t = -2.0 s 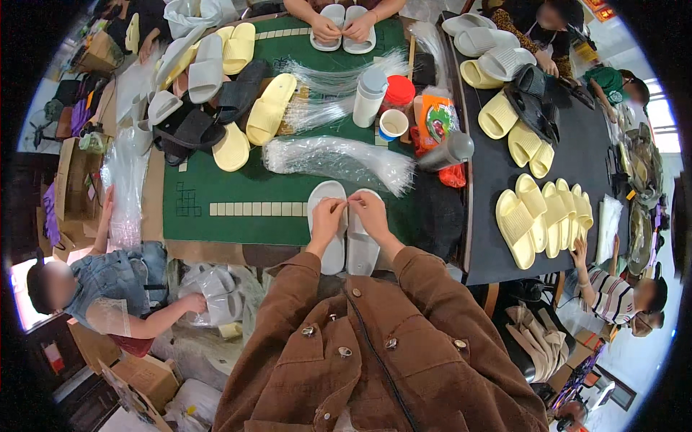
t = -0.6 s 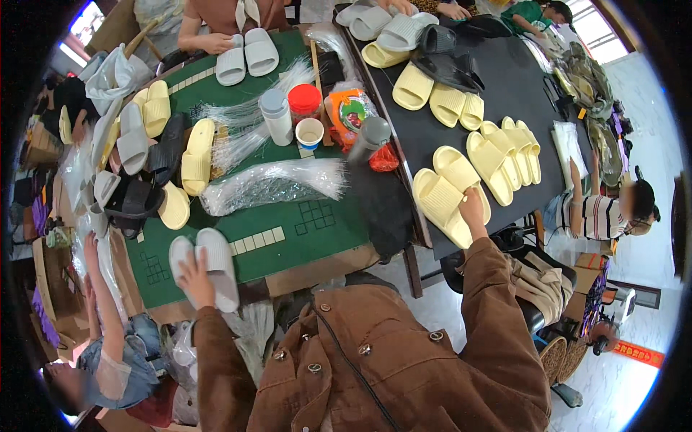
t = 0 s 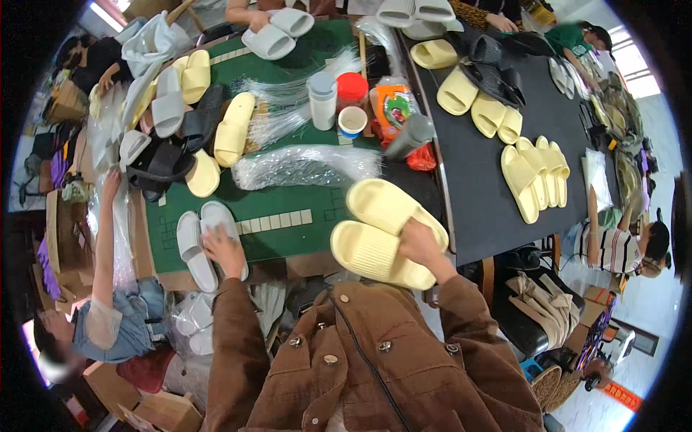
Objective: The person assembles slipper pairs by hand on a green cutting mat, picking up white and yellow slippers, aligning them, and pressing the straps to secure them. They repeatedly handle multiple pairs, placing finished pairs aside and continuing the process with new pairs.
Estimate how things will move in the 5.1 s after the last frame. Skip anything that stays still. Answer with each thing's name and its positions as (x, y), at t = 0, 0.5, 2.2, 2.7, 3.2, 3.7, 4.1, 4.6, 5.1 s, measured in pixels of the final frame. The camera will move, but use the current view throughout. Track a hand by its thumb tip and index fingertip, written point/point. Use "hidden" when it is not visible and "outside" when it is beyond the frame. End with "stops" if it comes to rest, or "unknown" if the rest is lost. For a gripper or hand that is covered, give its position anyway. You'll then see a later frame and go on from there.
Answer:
pair of yellow slippers: (387, 234) (316, 230) (316, 225) (321, 223) (321, 224) (308, 234) (257, 236) (238, 235) (230, 233)
pair of yellow slippers: (524, 179) (524, 179) (517, 175) (514, 184) (490, 197) (439, 208) (353, 228) (328, 223) (313, 227)
left hand: (231, 244)/(220, 222) (291, 240)/(279, 224) (319, 235)/(321, 204) (319, 236)/(321, 206) (329, 249)/(328, 227) (320, 258)/(310, 238) (260, 254)/(257, 238) (240, 247)/(237, 235) (256, 241)/(237, 228)
right hand: (400, 240)/(403, 236) (322, 238)/(327, 230) (525, 186)/(534, 180) (519, 186)/(521, 183) (498, 196)/(502, 203) (448, 209)/(452, 196) (365, 226)/(369, 223) (334, 219)/(342, 220) (316, 238)/(319, 231)

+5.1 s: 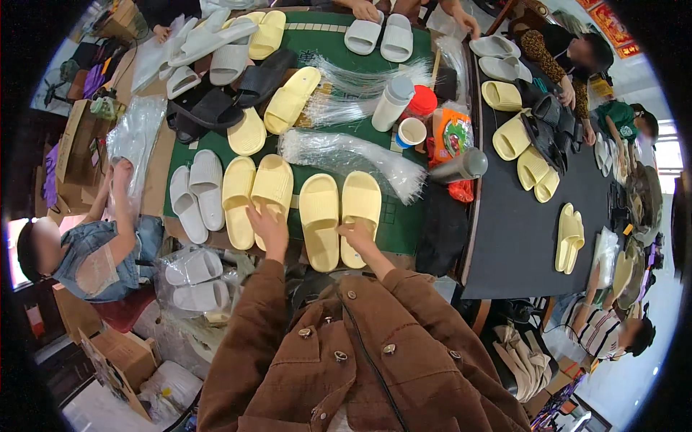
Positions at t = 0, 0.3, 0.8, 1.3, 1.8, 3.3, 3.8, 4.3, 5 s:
thin clear plastic tie: hidden hidden (376, 215) (378, 224) (413, 213) hidden (366, 228) (362, 200) (360, 199)
left hand: (278, 215)/(263, 197) (335, 231)/(328, 204) (369, 226)/(377, 221) (356, 225)/(363, 234) (342, 220)/(355, 230) (359, 229)/(344, 222) (356, 225)/(343, 228) (356, 233)/(344, 238) (349, 238)/(342, 230)
right hand: (338, 231)/(342, 225) (371, 238)/(370, 228) (392, 209)/(387, 206) (399, 217)/(400, 208) (402, 216)/(395, 216) (358, 221)/(356, 221) (373, 223)/(368, 223) (366, 197)/(372, 190) (363, 197)/(365, 195)

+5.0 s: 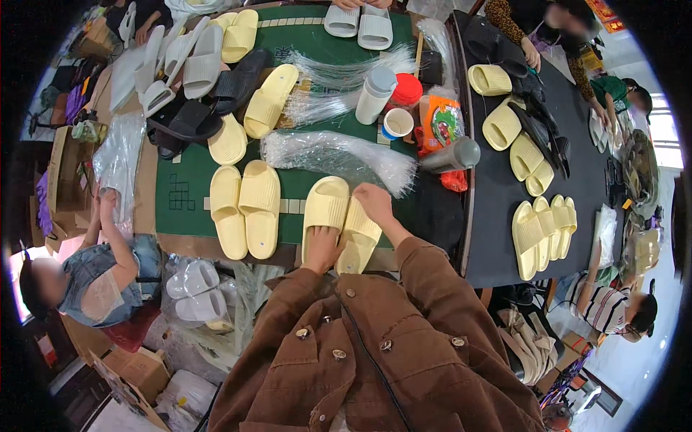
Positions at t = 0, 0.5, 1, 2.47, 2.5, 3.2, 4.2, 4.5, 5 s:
pair of yellow slippers: (343, 222) (345, 223) (346, 225) (340, 225) (340, 225) (220, 210) stops
pair of yellow slippers: (532, 238) (532, 238) (532, 238) (485, 250) (486, 251) (442, 252) (344, 221) (348, 223) (349, 226)
thin clear plastic tie: hidden hidden hidden hidden hidden hidden hidden (377, 213) (419, 201)
left hand: (343, 237)/(335, 230) (342, 206)/(341, 199) (339, 210)/(340, 193) (340, 253)/(340, 231) (338, 253)/(338, 230) (228, 227)/(220, 209) (326, 235)/(321, 209) (341, 235)/(336, 211) (351, 232)/(358, 241)
right hand: (354, 194)/(356, 192) (344, 199)/(346, 196) (406, 195)/(401, 198) (493, 251)/(495, 261) (492, 251)/(494, 262) (451, 260)/(456, 254) (379, 235)/(375, 232) (386, 213)/(381, 211) (417, 208)/(415, 204)

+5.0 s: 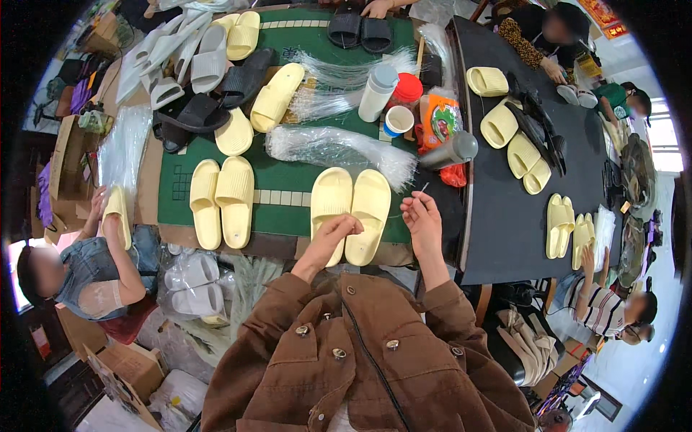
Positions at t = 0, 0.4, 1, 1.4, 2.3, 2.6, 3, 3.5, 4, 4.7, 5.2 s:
thin clear plastic tie: (418, 192) (404, 221) hidden hidden (358, 193) (355, 195) (361, 189) (342, 191) (358, 192) (356, 203) (353, 204)
left hand: (352, 221)/(359, 230) (282, 216)/(311, 221) (347, 243)/(332, 216) (348, 226)/(341, 223) (354, 224)/(345, 216) (351, 228)/(344, 204) (351, 227)/(342, 217) (351, 228)/(342, 219) (335, 218)/(332, 210) (350, 204)/(351, 201) (351, 206)/(352, 204)
right hand: (417, 199)/(414, 195) (405, 228)/(403, 226) (358, 239)/(361, 224) (346, 223)/(352, 218) (359, 190)/(365, 191) (355, 195)/(360, 198) (362, 184)/(367, 185) (345, 188)/(346, 187) (365, 186)/(363, 186) (363, 203)/(364, 201) (360, 206)/(360, 203)

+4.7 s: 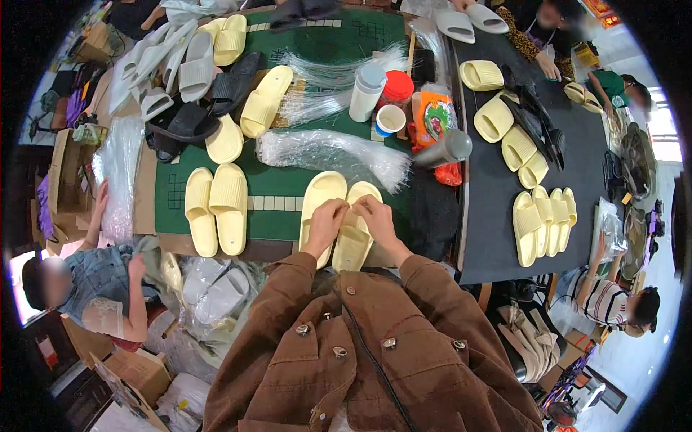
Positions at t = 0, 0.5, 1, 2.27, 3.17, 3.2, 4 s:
pair of yellow slippers: (339, 220) (341, 221) (342, 220) (361, 222) (187, 221) (187, 221) (195, 235)
pair of yellow slippers: (532, 226) (532, 226) (532, 226) (527, 223) (497, 250) (497, 251) (344, 222)
left hand: (344, 207)/(344, 204) (344, 210)/(345, 207) (347, 210)/(347, 205) (366, 253)/(379, 242) (221, 231)/(217, 218) (222, 230)/(218, 217) (292, 214)/(290, 205)
right hand: (356, 206)/(358, 204) (354, 209)/(354, 206) (358, 201)/(358, 198) (532, 235)/(544, 229) (504, 249)/(508, 249) (502, 251)/(506, 251) (351, 216)/(359, 215)

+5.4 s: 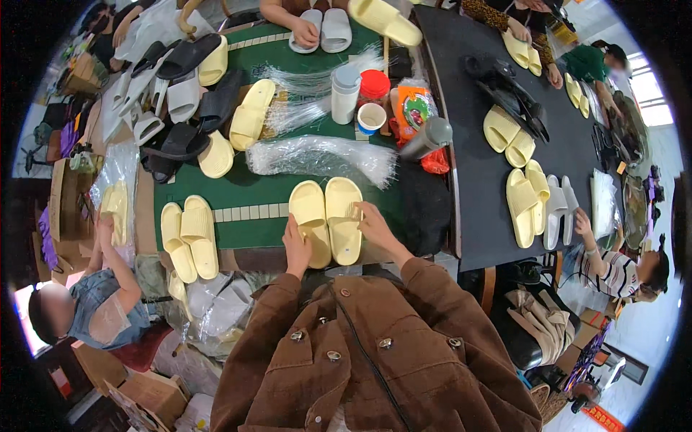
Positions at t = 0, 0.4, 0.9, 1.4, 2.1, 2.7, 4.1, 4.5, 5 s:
pair of yellow slippers: (325, 221) (334, 219) (339, 217) (344, 215) (295, 225) (214, 216) stops
pair of yellow slippers: (528, 202) (528, 202) (523, 201) (510, 215) (419, 227) (334, 216) (327, 215) stops
thin clear plastic tie: hidden hidden hidden hidden hidden hidden (349, 228) (389, 196) (354, 239)
left hand: (303, 237)/(290, 214) (320, 235)/(317, 206) unknown
right hand: (362, 222)/(356, 202) (446, 220)/(437, 209) (525, 217)/(536, 212) (519, 218)/(519, 213) (433, 234)/(435, 229) (337, 216)/(344, 213) (360, 220)/(353, 221) (391, 201)/(385, 203) (361, 236)/(357, 237)

